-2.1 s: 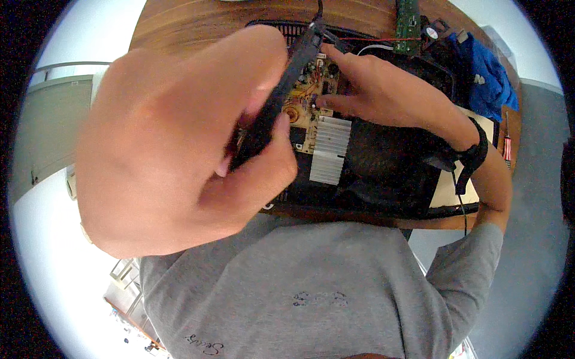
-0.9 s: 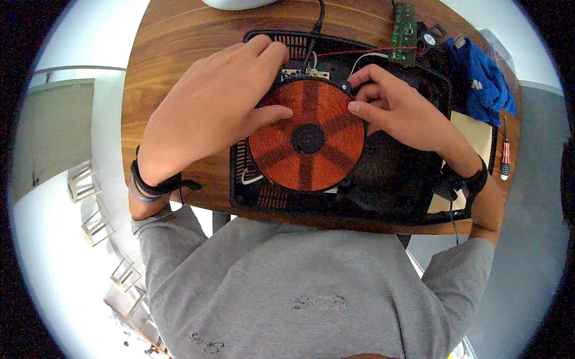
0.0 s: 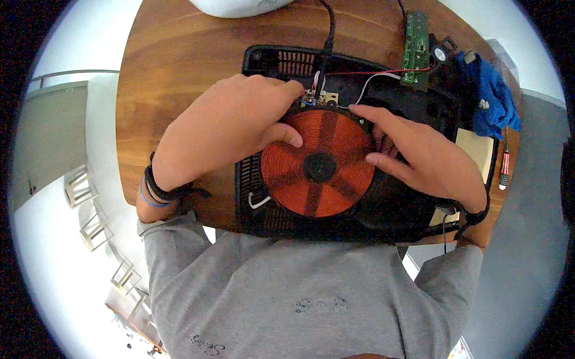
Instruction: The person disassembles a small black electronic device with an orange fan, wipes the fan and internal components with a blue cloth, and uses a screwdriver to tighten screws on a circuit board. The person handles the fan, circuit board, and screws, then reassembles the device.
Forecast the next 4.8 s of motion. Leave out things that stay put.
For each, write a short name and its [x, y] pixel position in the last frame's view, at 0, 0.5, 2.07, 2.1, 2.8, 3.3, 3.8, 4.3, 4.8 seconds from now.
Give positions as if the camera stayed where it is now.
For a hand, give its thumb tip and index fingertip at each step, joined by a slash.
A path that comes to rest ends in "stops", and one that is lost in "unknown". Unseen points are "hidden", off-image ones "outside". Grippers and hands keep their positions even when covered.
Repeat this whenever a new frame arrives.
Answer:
round orange copper coil in black frame: [319, 166] [331, 172] stops
black plastic device housing: [350, 151] [350, 151] [350, 151] [350, 151] [353, 161] [354, 163] [352, 159] [341, 165] [343, 172]
black power cord with plug: [330, 18] [330, 18] outside outside [225, 97] [207, 161] [200, 152] [195, 179] [185, 181]
left hand: [297, 138]/[288, 102] [250, 66]/[258, 40] [356, 9]/outside [351, 4]/outside [251, 102]/[244, 77] [210, 139]/[220, 132] [279, 60]/[288, 52] [242, 69]/[256, 56] [213, 68]/[227, 51]
right hand: [373, 158]/[353, 110] [403, 123]/[392, 94] [408, 129]/[411, 105] [410, 135]/[414, 112] [419, 110]/[415, 87] [387, 114]/[391, 90] [407, 129]/[396, 84] [418, 139]/[404, 110] [424, 156]/[408, 130]

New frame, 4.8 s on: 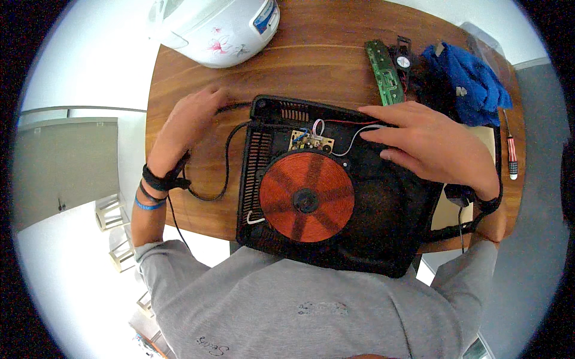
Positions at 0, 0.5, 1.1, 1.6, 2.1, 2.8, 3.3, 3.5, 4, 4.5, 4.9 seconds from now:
round orange copper coil in black frame: [305, 199] [305, 199] [305, 199] [305, 199] [305, 199] [308, 189] [303, 185] [304, 183] [303, 188] stops
black plastic device housing: [337, 187] [337, 184] [337, 183] [337, 182] [348, 178] stops
black power cord with plug: [202, 197] [192, 209] [190, 222] [219, 235] stops
left hand: [218, 111]/[226, 98] [238, 105]/[250, 92] [229, 117]/[222, 110] [258, 125]/[254, 112] [264, 122]/[246, 109] [286, 180]/[281, 156] [284, 179]/[278, 148] [272, 180]/[276, 150] [274, 171]/[283, 147] [269, 171]/[260, 166] [272, 169]/[269, 158]
right hand: [389, 155]/[368, 135] [397, 163]/[377, 142] [393, 152]/[373, 132] [392, 126]/[370, 120] [396, 105]/[366, 103] [361, 192]/[331, 175] [345, 191]/[323, 180] [343, 191]/[324, 180] [343, 195]/[330, 185] [347, 195]/[337, 184] [346, 197]/[332, 185]

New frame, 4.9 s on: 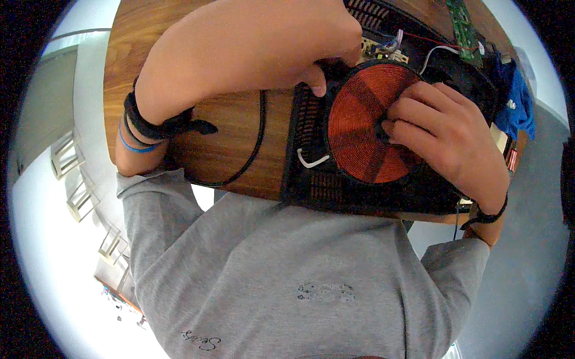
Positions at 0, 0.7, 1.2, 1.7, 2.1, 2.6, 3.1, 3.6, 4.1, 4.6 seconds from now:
round orange copper coil in black frame: [381, 128] [381, 131] [383, 135] [386, 131] [381, 142] [392, 149] [433, 143] [411, 140] [394, 126] [392, 128]
blue cloth: [517, 101] [517, 101] [517, 101] [517, 101] [517, 101] [517, 101] [517, 101] [517, 101] [517, 101] [527, 89]
left hand: [314, 77]/[311, 58] [317, 94]/[332, 62] [308, 89]/[329, 62] [300, 88]/[339, 57] [330, 108]/[376, 57] [323, 157]/[388, 84] [282, 229]/[445, 7] [310, 220]/[421, 164] [309, 211]/[426, 162] [311, 210]/[420, 156]
right hand: [406, 147]/[397, 126] [404, 146]/[399, 129] [408, 156]/[401, 135] [426, 141]/[407, 90] [426, 152]/[409, 105] [430, 176]/[430, 112] [451, 153]/[444, 79] [426, 135]/[447, 62] [502, 97]/[519, 79] unknown

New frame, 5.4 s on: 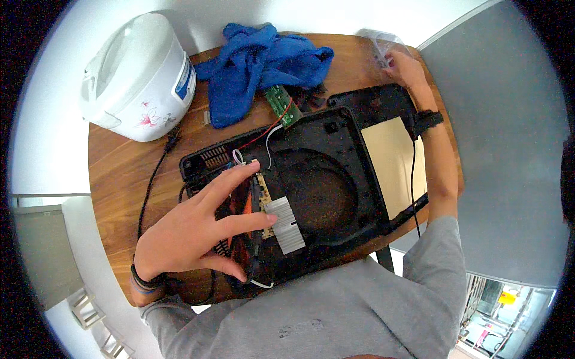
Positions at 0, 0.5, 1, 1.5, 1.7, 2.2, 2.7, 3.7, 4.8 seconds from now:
round orange copper coil in black frame: [249, 220] [247, 221] [243, 224] [243, 222] [239, 223] [230, 218] [232, 218] [235, 219] [215, 230]
clear plastic screw container: [385, 49] [387, 55] [368, 91] [368, 100] stops
left hand: [238, 286]/[270, 220] [240, 284]/[273, 222] [234, 290]/[267, 226] [225, 288]/[261, 212] [221, 285]/[257, 208] [212, 282]/[243, 207] [216, 280]/[250, 200] [215, 280]/[248, 199] [197, 292]/[219, 225]
right hand: [385, 70]/[387, 56] [385, 78]/[385, 66] [369, 121]/[365, 107] [364, 91]/[354, 83] [362, 92]/[353, 82] [369, 91]/[367, 86] [378, 99]/[366, 87] [381, 99]/[366, 82] [374, 113]/[370, 108]

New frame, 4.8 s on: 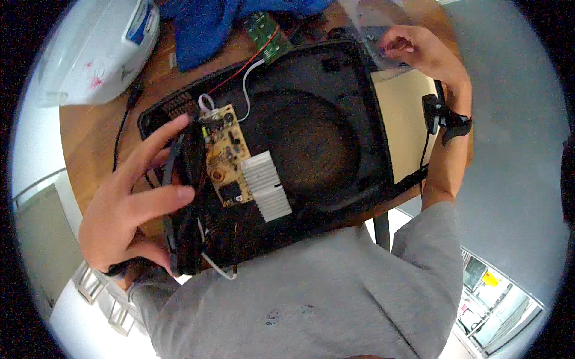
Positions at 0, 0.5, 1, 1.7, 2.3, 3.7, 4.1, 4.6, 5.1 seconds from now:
round orange copper coil in black frame: [183, 199] [179, 212] [178, 203] [187, 201] [189, 199] [188, 190] [167, 170] [174, 176] [175, 193]
yellow circuit board with silver heatsink: [236, 164] [236, 164] [236, 164] [236, 164] [236, 164] [236, 164] [236, 164] [226, 146] [226, 150]
left hand: [174, 276]/[185, 195] [165, 284]/[172, 220] [160, 280]/[168, 213] [168, 277]/[174, 207] [170, 276]/[176, 203] [169, 273]/[178, 188] [159, 251]/[165, 157] [193, 245]/[198, 165] [175, 248]/[174, 175]
right hand: [390, 51]/[386, 46] [387, 62]/[381, 48] [378, 40]/[372, 29] [384, 38]/[382, 29] [389, 45]/[384, 35] [403, 30]/[399, 24] [388, 34]/[379, 26] [303, 173]/[290, 169] [296, 189]/[281, 186]

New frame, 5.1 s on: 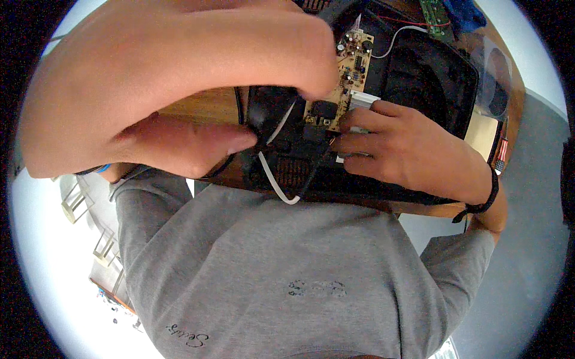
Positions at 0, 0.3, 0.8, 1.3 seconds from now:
round orange copper coil in black frame: [279, 103] [254, 64] [253, 84] [333, 54]
yellow circuit board with silver heatsink: [344, 97] [338, 86] [334, 96] [398, 96]
left hand: [227, 166]/[292, 83] [200, 138]/[252, 37] [225, 146]/[264, 53] [325, 158]/[364, 94]
right hand: [365, 170]/[352, 158] [362, 164]/[350, 152] [357, 166]/[342, 158] [421, 155]/[418, 146]

